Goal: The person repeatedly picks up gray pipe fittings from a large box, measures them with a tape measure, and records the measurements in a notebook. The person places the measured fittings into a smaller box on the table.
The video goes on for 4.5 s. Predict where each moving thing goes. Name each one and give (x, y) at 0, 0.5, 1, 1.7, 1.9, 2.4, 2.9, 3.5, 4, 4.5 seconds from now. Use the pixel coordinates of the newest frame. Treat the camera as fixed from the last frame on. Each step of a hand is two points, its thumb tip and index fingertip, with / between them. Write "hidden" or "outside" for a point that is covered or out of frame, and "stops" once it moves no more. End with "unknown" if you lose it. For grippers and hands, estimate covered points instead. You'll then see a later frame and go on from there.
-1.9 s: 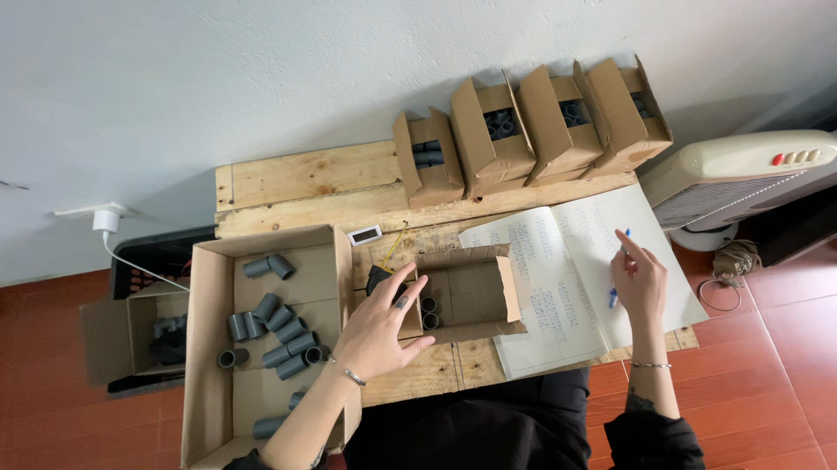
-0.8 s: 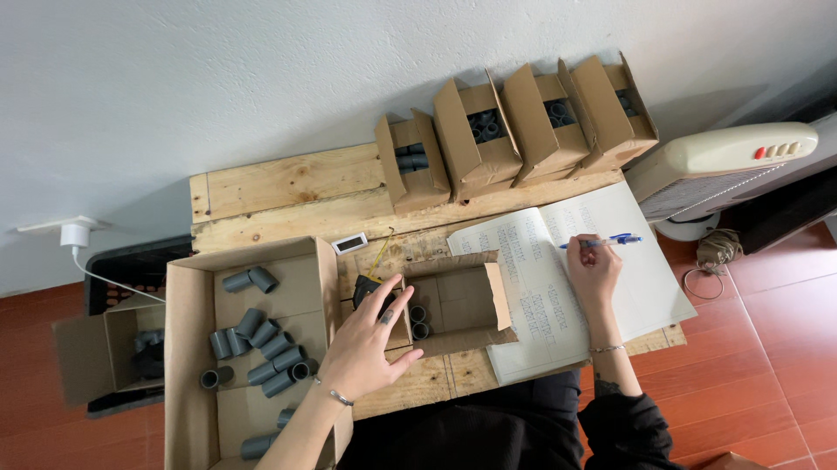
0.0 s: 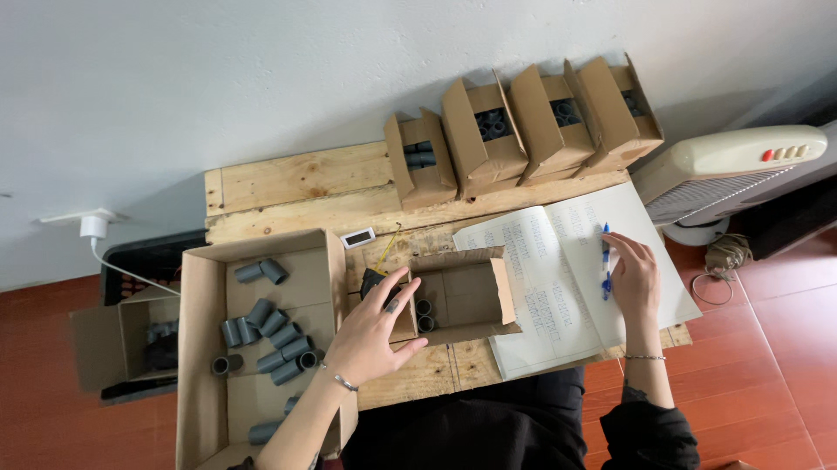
black and yellow tape measure: (373, 281) (373, 281) (373, 281) (385, 289) (386, 289) (414, 320) (414, 332) stops
gray pipe fitting: (309, 360) (310, 341) (310, 322) (450, 257) stops
left hand: (425, 339)/(418, 279) (318, 343)/(315, 325) (305, 339)/(311, 324) (395, 302)/(388, 272) (393, 301)/(389, 273) (428, 352)/(420, 271) (423, 367)/(424, 286) (423, 367)/(424, 285) (422, 366)/(424, 285) (424, 364)/(422, 278)
right hand: (628, 257)/(604, 237) (642, 259)/(614, 238) (553, 256)/(531, 245) (441, 268)/(444, 248) (442, 267)/(448, 247) (451, 263)/(454, 239) (451, 263)/(453, 241) (449, 264)/(452, 243) (449, 264)/(451, 242) (447, 262)/(452, 234)

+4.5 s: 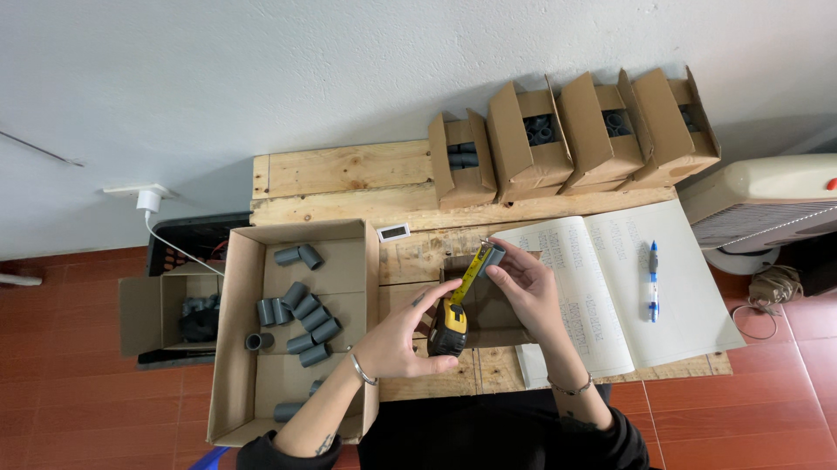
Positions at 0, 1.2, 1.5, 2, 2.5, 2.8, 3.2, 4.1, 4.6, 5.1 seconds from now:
right hand: (485, 266)/(491, 239) (487, 265)/(492, 238) (488, 268)/(492, 237) (511, 256)/(491, 244) (511, 257)/(487, 245) (511, 258)/(487, 245) (511, 258)/(487, 245) (497, 264)/(501, 236) (484, 270)/(498, 241) (484, 270)/(499, 242)

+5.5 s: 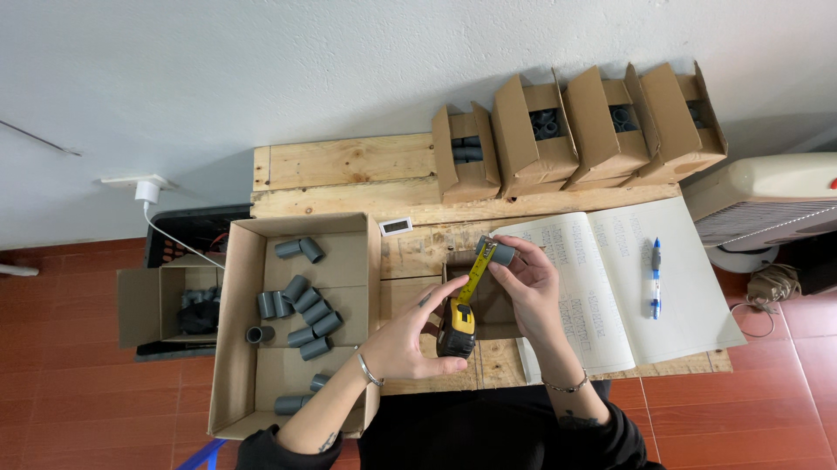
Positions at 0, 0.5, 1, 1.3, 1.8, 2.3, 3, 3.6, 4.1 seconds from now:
blue and white pen: (655, 277) (655, 277) (655, 277) (655, 277) (655, 277) (659, 263) (662, 255) (650, 257) (651, 270)
black and yellow tape measure: (456, 328) (452, 322) (419, 286) (418, 288) (410, 280) stops
gray pipe fitting: (496, 252) (498, 248) (490, 265) (471, 278) (456, 285) stops
left hand: (465, 368)/(467, 276) (462, 362)/(461, 268) (425, 307)/(419, 268) (420, 308)/(421, 273) (459, 328)/(454, 265) (465, 345)/(458, 268) stops
right hand: (488, 265)/(502, 238) (491, 261)/(501, 232) (499, 267)/(491, 244) (478, 291)/(472, 264) (462, 288)/(450, 274) (650, 263)/(661, 245) (634, 249)/(634, 240) (624, 251)/(618, 260) (652, 264)/(648, 243)

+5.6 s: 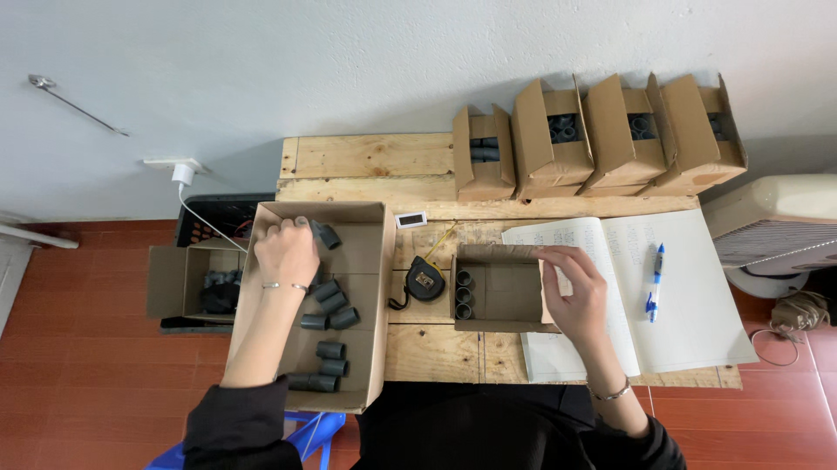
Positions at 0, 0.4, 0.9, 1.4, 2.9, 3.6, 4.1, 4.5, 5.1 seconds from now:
black and yellow tape measure: (424, 279) (424, 279) (431, 281) (438, 266) (465, 305) (464, 305) (465, 305) (467, 307) (471, 310)
gray pipe fitting: (302, 228) (451, 271) (505, 247) (522, 242) (515, 242) stops
left hand: (306, 242)/(298, 229) (447, 287)/(448, 259) (423, 298)/(434, 264) (449, 295)/(441, 241) (465, 329)/(483, 269) (466, 330)/(481, 268) (466, 330)/(479, 268) (467, 337)/(481, 266) (471, 340)/(483, 267)
right hand: (549, 260)/(533, 253) (454, 280)/(452, 254) (497, 255)/(503, 233) (514, 256)/(521, 232) (508, 253)/(511, 231) (506, 254)/(510, 232) (505, 254)/(509, 233) (513, 247)/(512, 227) (512, 249)/(508, 228)

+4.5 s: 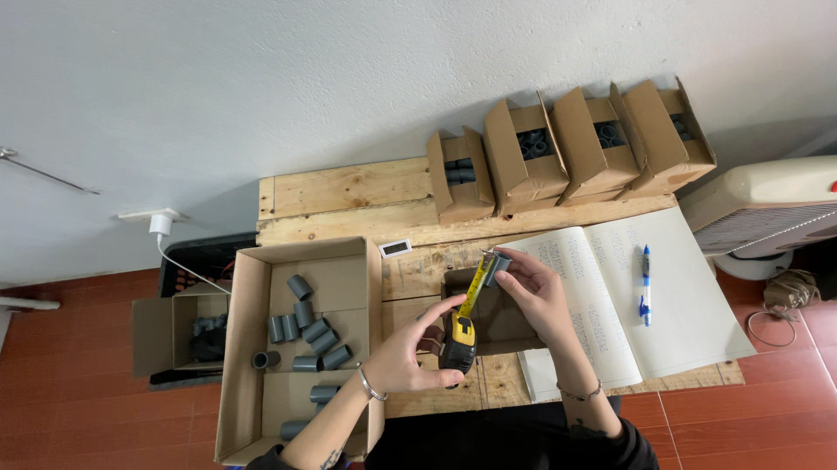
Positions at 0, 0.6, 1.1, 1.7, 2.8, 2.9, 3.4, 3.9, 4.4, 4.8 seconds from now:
right hand: (498, 273)/(494, 252) (497, 275)/(491, 254) (498, 276)/(493, 253) (498, 276)/(493, 253) (511, 263)/(492, 254) (512, 262)/(493, 254) (511, 263)/(492, 254) (511, 263)/(492, 254) (503, 270)/(507, 253) (491, 278)/(503, 257)

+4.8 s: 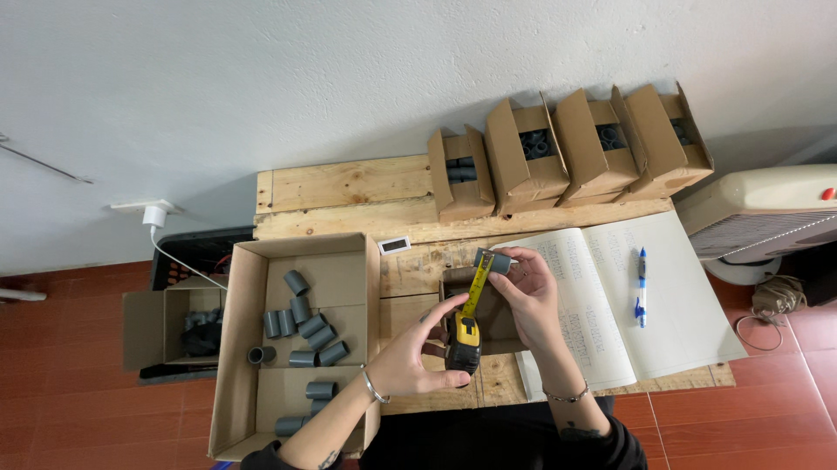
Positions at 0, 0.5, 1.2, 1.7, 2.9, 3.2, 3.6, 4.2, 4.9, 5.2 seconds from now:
blue and white pen: (641, 287) (641, 287) (641, 287) (641, 287) (641, 287) (641, 287) (641, 287) (671, 268) (660, 268) (658, 285)
black and yellow tape measure: (463, 343) (464, 345) (464, 344) (444, 317) (410, 284) stops
gray pipe fitting: (493, 261) (493, 262) (493, 262) (494, 262) (475, 336) stops
left hand: (467, 377)/(469, 297) (470, 379)/(469, 297) (470, 379)/(470, 297) (455, 359)/(441, 269) (462, 349)/(459, 294) (465, 357)/(460, 295) stops
right hand: (492, 276)/(505, 256) (493, 276)/(505, 257) (493, 276)/(505, 258) (500, 273)/(504, 246) (473, 338)/(471, 330) (497, 306)/(482, 295) (638, 270)/(652, 248) (634, 262)/(626, 257) (629, 262)/(623, 267) (642, 268)/(643, 256)

